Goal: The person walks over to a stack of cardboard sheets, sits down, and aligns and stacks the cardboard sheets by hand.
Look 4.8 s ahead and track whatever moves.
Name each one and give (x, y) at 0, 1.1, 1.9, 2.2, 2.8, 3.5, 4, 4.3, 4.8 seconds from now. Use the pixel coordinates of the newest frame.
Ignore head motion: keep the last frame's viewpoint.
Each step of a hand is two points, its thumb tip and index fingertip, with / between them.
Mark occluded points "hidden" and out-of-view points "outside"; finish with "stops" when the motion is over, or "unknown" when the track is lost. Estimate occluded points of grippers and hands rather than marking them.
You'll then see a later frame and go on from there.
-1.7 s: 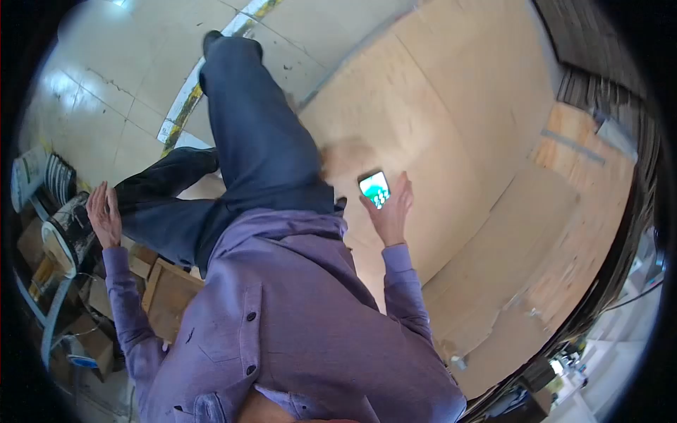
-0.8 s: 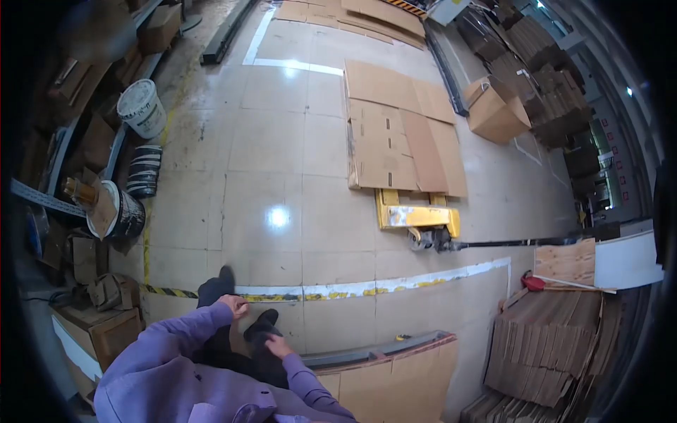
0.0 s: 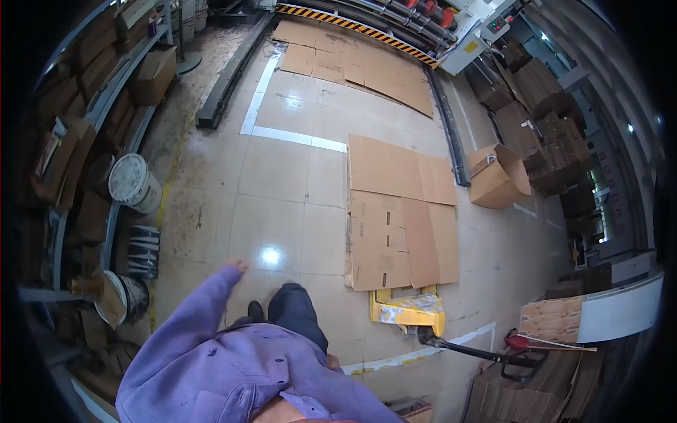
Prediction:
stack of flat cardboard sheets: (381, 72) (381, 72) (381, 72) (381, 72) (381, 72) (381, 72) (389, 87) stops
left hand: (244, 268)/(243, 269) (274, 89)/(272, 91) (350, 65)/(348, 67) (370, 64)/(371, 65) (410, 67)/(409, 69) (384, 83)/(382, 86) (372, 86)/(370, 90) (369, 84)/(368, 87) (364, 82)/(363, 86)
right hand: (320, 358)/(319, 358) (363, 129)/(364, 133) (417, 80)/(416, 82) (425, 73)/(419, 75) (436, 94)/(434, 97) (418, 99)/(417, 105) stops

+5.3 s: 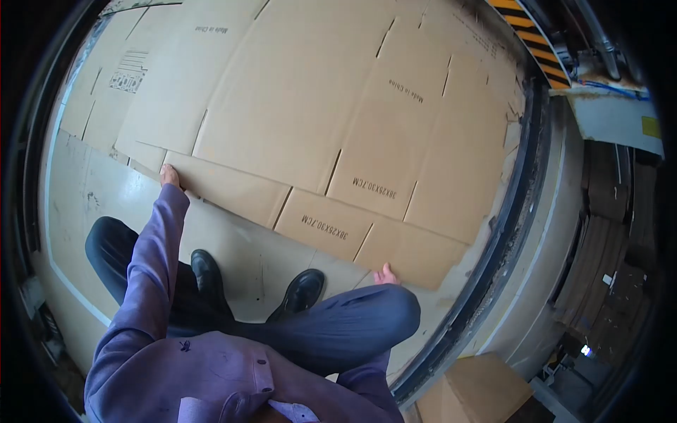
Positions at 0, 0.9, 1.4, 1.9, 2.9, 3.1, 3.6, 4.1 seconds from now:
stack of flat cardboard sheets: (312, 132) (319, 92) (329, 87) (322, 91) (321, 84) (327, 95) (337, 107) (338, 116)
left hand: (164, 163)/(167, 164) (185, 124)/(193, 132) (196, 112)/(200, 124) (206, 109)/(206, 114) (222, 96)/(223, 103) (215, 120)/(217, 124) (216, 129)/(221, 139) (196, 126)/(206, 130)
right hand: (387, 264)/(387, 263) (413, 225)/(408, 220) (419, 210)/(409, 214) (434, 214)/(432, 213) (419, 202)/(424, 199) (411, 218)/(415, 215) (416, 215)/(414, 219) (415, 216)/(413, 222)

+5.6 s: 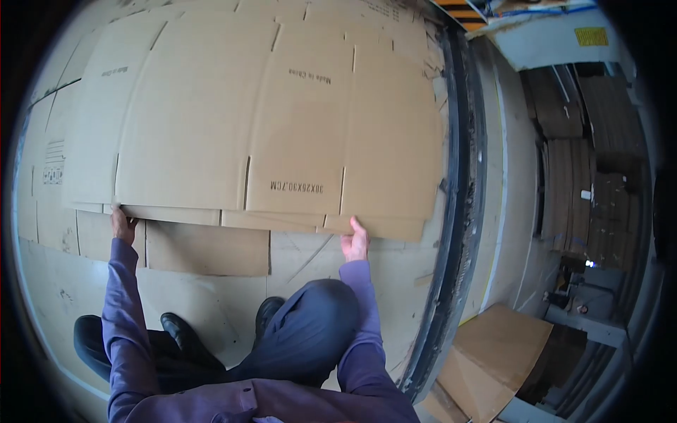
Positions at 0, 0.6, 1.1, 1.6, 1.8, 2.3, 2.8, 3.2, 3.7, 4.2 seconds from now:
stack of flat cardboard sheets: (238, 137) (205, 135) (196, 126) (189, 127) (184, 112) (221, 105) (234, 107) (227, 110) (211, 124) (215, 129)
left hand: (112, 200)/(124, 199) (111, 171)/(125, 181) (123, 177)/(133, 188) (97, 180)/(97, 195) (89, 179)/(97, 184) (93, 169)/(96, 180) (96, 168)/(101, 179) (94, 162)/(97, 172) (94, 142)/(100, 147) (97, 143)/(99, 151)
right hand: (353, 218)/(356, 213) (343, 197)/(339, 199) (270, 295)/(280, 283) (305, 218)/(310, 219) (363, 198)/(353, 204) (355, 185)/(372, 194) (370, 195)/(372, 200) (374, 183)/(373, 194) (360, 201)/(359, 207) (366, 202)/(362, 210)

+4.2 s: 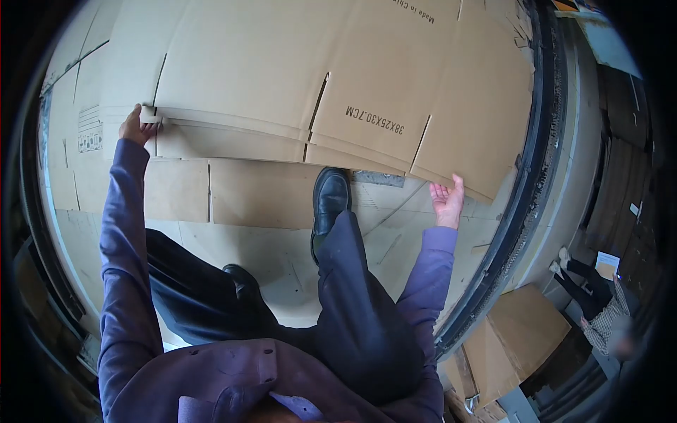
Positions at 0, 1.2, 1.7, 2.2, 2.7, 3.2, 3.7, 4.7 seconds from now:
stack of flat cardboard sheets: (296, 79) (286, 67) (291, 74) (301, 61) (306, 56) (292, 80) (296, 90) (306, 113)
left hand: (141, 103)/(145, 111) (143, 140)/(152, 140) (129, 156)/(137, 161) (133, 137)/(146, 147) (136, 138)/(146, 145) (103, 159)/(131, 164) (112, 146)/(116, 153) (191, 63)/(195, 69)
right hand: (454, 174)/(446, 178) (446, 172)/(444, 172) (457, 183)/(453, 187) (459, 169)/(458, 176) (460, 168)/(459, 176) (484, 199)/(458, 187) (466, 167)/(475, 177) (470, 115)/(458, 113)

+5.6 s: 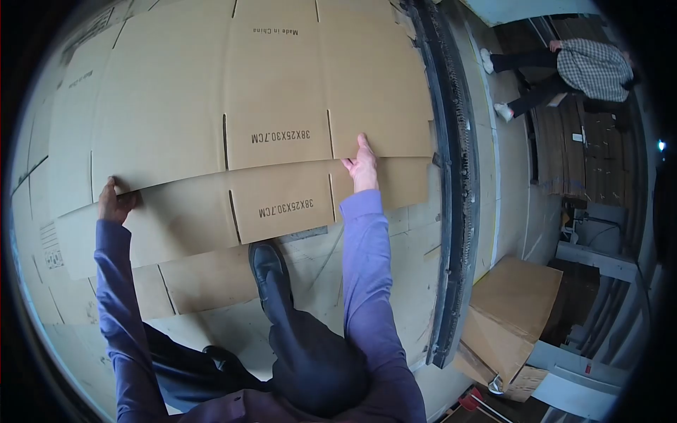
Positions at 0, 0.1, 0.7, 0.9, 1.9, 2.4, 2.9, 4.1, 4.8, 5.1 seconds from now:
stack of flat cardboard sheets: (222, 201) (222, 201) (205, 160) (206, 165) (200, 128) (192, 135) (156, 140) (190, 119) (151, 165) (195, 135)
flat printed cardboard sheet: (212, 90) (209, 90) (166, 200) (163, 199) hidden hidden hidden hidden hidden hidden
left hand: (113, 177)/(121, 181) (114, 176)/(122, 180) (124, 255)/(130, 257) (129, 265)/(139, 270) (118, 209)/(133, 212) (91, 217)/(108, 219) (92, 225)/(104, 235) (80, 188)/(87, 194) (89, 230)/(96, 231) (92, 214)/(105, 221)
right hand: (362, 134)/(361, 140) (362, 134)/(360, 140) (364, 210)/(360, 211) (364, 215)/(360, 215) (372, 165)/(357, 163) (363, 167)/(353, 170) (356, 165)/(356, 172) (356, 154)/(380, 175) (352, 175)/(365, 178) (358, 170)/(364, 173)

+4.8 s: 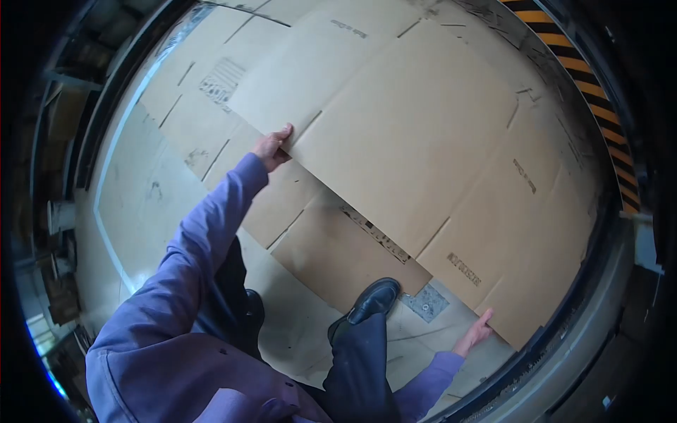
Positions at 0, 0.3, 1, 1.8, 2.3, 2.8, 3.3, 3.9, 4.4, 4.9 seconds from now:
stack of flat cardboard sheets: (402, 159) (453, 182) (460, 181) (434, 154) (408, 171) (438, 164) (451, 162) (423, 195) (413, 202) (423, 214)
left hand: (291, 124)/(293, 132) (312, 122)/(309, 136) (300, 114)/(280, 125) (296, 118)/(287, 124) (284, 142)/(288, 158) (301, 130)/(296, 141) (312, 124)/(305, 141) (335, 175)/(341, 150) (326, 164)/(314, 169) (329, 143)/(321, 156)
right hand: (493, 310)/(492, 316) (495, 307)/(492, 311) (504, 317)/(498, 325) (496, 310)/(502, 318) (502, 329)/(494, 320) (497, 308)/(493, 315) (500, 302)/(495, 318) (493, 306)/(501, 314) (481, 348)/(476, 337) (506, 312)/(498, 321)

